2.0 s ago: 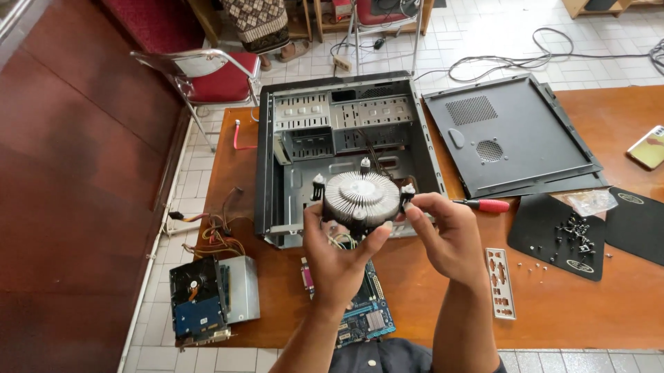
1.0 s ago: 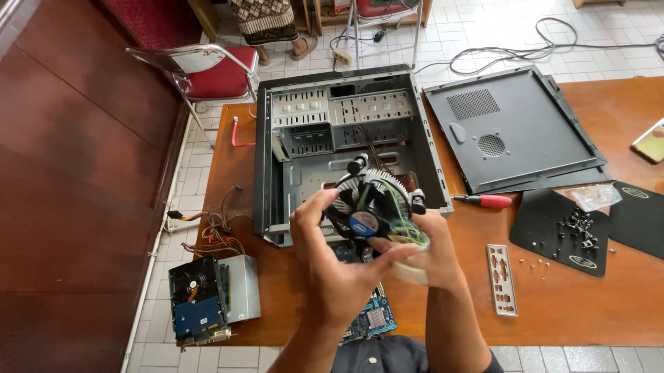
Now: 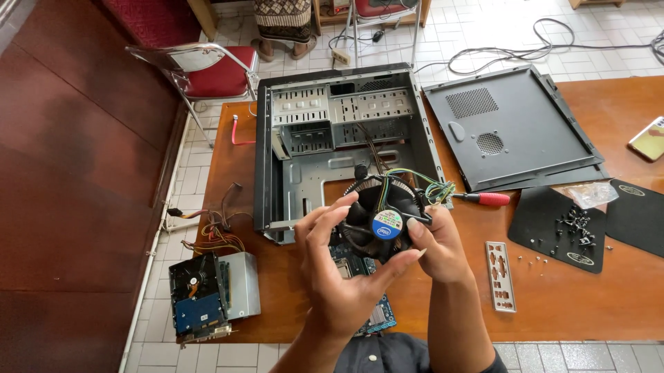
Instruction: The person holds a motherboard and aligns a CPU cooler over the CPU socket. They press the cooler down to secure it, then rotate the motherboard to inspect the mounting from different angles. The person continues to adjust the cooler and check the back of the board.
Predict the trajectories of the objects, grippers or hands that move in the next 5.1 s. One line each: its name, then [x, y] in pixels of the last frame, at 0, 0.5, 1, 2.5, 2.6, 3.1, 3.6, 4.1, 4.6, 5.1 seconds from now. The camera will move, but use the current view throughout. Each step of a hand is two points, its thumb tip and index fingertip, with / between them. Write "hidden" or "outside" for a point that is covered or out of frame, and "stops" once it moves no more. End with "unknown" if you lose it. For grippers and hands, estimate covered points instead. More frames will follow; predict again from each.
round CPU cooler with black fan: [382, 217] [393, 215] [403, 210] [368, 272] [372, 275] [392, 303] [389, 276] [401, 305] [394, 285] [348, 265]
left hand: [414, 253]/[344, 213] [420, 278]/[343, 226] [404, 298]/[351, 227] [363, 276]/[358, 268] [368, 282]/[361, 268] [376, 309]/[373, 279] [387, 303]/[352, 263] [389, 321]/[381, 281] [316, 280]/[329, 279] [340, 275]/[342, 262]
right hand: [409, 220]/[401, 240] [424, 220]/[401, 210] [399, 240]/[401, 221] [409, 276]/[407, 258] [430, 263]/[408, 256] [410, 267]/[395, 272] [399, 288]/[394, 292] [418, 319]/[396, 278] [415, 283]/[403, 265] [361, 274]/[369, 254]

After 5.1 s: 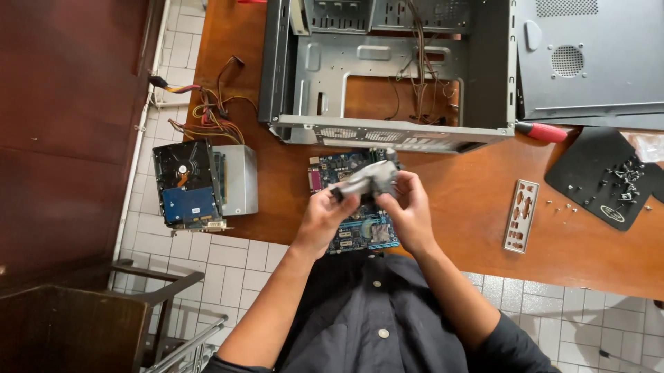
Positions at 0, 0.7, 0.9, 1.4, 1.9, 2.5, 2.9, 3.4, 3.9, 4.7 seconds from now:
round CPU cooler with black fan: [366, 184] [366, 179] [375, 189] [359, 198] [343, 185] [342, 177] [345, 182] [343, 178] [352, 181] [349, 189]
left hand: [359, 197]/[360, 180] [341, 176]/[363, 189] [359, 196]/[369, 205] [354, 225]/[358, 218] [336, 235]/[323, 225] [364, 226]/[357, 220] [355, 232]/[346, 222] [358, 227]/[342, 214] [339, 216]/[339, 211] [323, 214]/[308, 206]
right hand: [379, 197]/[391, 175] [370, 207]/[390, 175] [366, 207]/[397, 176] [351, 222]/[365, 173] [327, 213]/[345, 169] [321, 191]/[354, 162] [327, 196]/[360, 170] [326, 190]/[359, 166] [336, 203]/[357, 158] [349, 212]/[347, 167]

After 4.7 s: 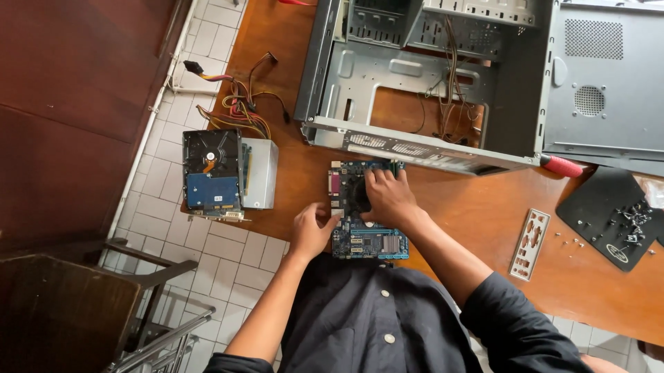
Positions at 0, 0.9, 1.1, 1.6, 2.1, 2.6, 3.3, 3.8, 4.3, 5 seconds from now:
round CPU cooler with black fan: [368, 195] [370, 193] [370, 193] [371, 194] [374, 197] [378, 199] [383, 201] [399, 207] [419, 218] [432, 221]
blue motherboard: [368, 210] [368, 210] [368, 210] [371, 212] [373, 213] [375, 213] [377, 215] [392, 214] [413, 220] [424, 220]
left hand: [338, 217]/[324, 207] [341, 212]/[328, 206] [342, 212]/[328, 206] [344, 192]/[324, 194] [357, 193]/[333, 194] [364, 192]/[342, 193] [368, 194]/[351, 191] [384, 199]/[367, 192] [410, 211]/[390, 201] [410, 213]/[392, 203]
right hand: [365, 217]/[369, 173] [362, 215]/[368, 172] [361, 216]/[368, 173] [407, 178]/[414, 175] [409, 189]/[407, 196] [409, 193]/[410, 194] [406, 197]/[417, 195] [420, 211]/[428, 196] [441, 227]/[451, 206] [460, 228]/[463, 206]

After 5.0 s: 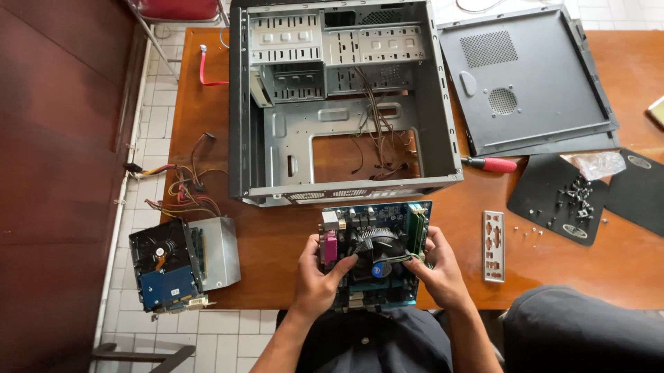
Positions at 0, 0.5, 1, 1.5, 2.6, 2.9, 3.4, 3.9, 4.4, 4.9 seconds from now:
round CPU cooler with black fan: [380, 258] [383, 255] [398, 269] [400, 280] [402, 267] [432, 245] [436, 258] [434, 268] [422, 260] [412, 281]
blue motherboard: [375, 257] [378, 256] [390, 265] [395, 272] [395, 270] [422, 247] [428, 255] [426, 261] [416, 259] [410, 277]
left hand: [355, 257]/[338, 250] [359, 256]/[339, 253] [369, 263]/[361, 250] [372, 263]/[363, 262] [371, 251]/[361, 221] [392, 286]/[377, 241] [393, 282]/[377, 250] [391, 290]/[373, 267] [384, 280]/[369, 261] [396, 286]/[381, 246]
right hand: [407, 257]/[409, 232] [407, 255]/[409, 229] [421, 266]/[427, 223] [424, 275]/[431, 230] [428, 266]/[433, 237] [461, 251]/[455, 224] [463, 267]/[463, 231] [461, 274]/[465, 238] [452, 269]/[460, 231] [442, 287]/[448, 247]

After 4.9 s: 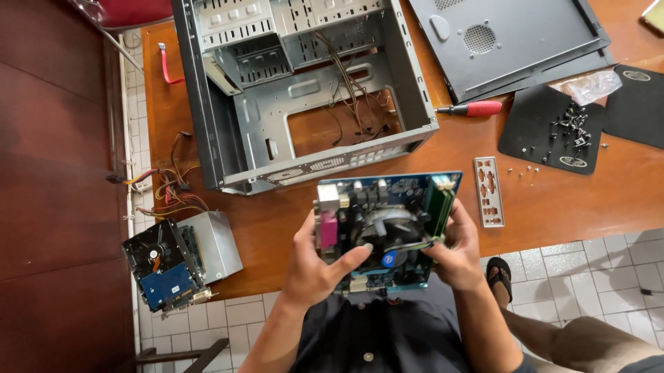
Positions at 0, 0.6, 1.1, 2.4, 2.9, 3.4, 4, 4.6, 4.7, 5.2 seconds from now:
round CPU cooler with black fan: [388, 240] [386, 273] [372, 251] [393, 276] [383, 256] [376, 249] [380, 234] [377, 227] stops
blue motherboard: [385, 237] [381, 258] [369, 242] [387, 266] [379, 252] [374, 247] [378, 240] stops
left hand: [367, 248]/[352, 212] [356, 278]/[347, 261] [343, 251]/[338, 253] [367, 280]/[359, 253] [352, 253]/[349, 229] [342, 230]/[339, 226] [346, 269]/[347, 234] [351, 251]/[343, 234] [348, 250]/[342, 233] [349, 256]/[342, 235]
right hand: [421, 242]/[426, 201] [424, 270]/[425, 230] [408, 253]/[405, 201] [435, 254]/[438, 239] [431, 228]/[426, 220] [408, 215]/[396, 211] [409, 203]/[384, 197] [402, 195]/[383, 190] [400, 195]/[385, 195] [399, 197]/[385, 197]

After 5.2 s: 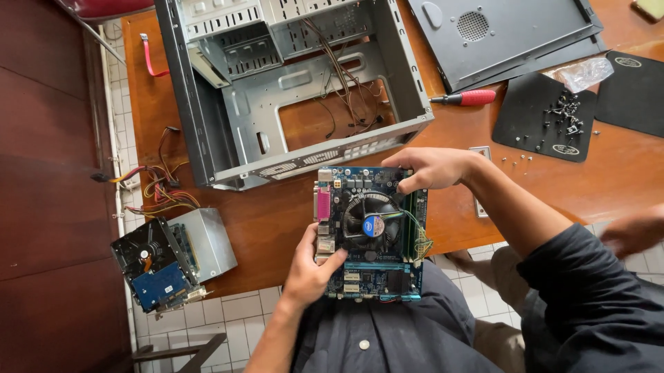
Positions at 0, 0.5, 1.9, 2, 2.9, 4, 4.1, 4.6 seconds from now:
round CPU cooler with black fan: [372, 222] [369, 221] [353, 209] [355, 210] [361, 221] [359, 223] [356, 222] [352, 221]
blue motherboard: [371, 233] [368, 233] [353, 224] [355, 225] [358, 224] [357, 226] stops
left hand: [344, 250]/[336, 229] [347, 210]/[343, 195] [327, 213]/[313, 209] [324, 221]/[312, 218] [319, 213]/[313, 206] [314, 213]/[309, 219] [311, 212]/[309, 214] [313, 216]/[307, 208]
right hand: [394, 189]/[380, 190] [393, 189]/[373, 189] [383, 219]/[397, 209] [385, 222]/[399, 211] [400, 234]/[404, 221] [401, 233]/[402, 217] [397, 232]/[398, 218] [392, 233]/[397, 216]

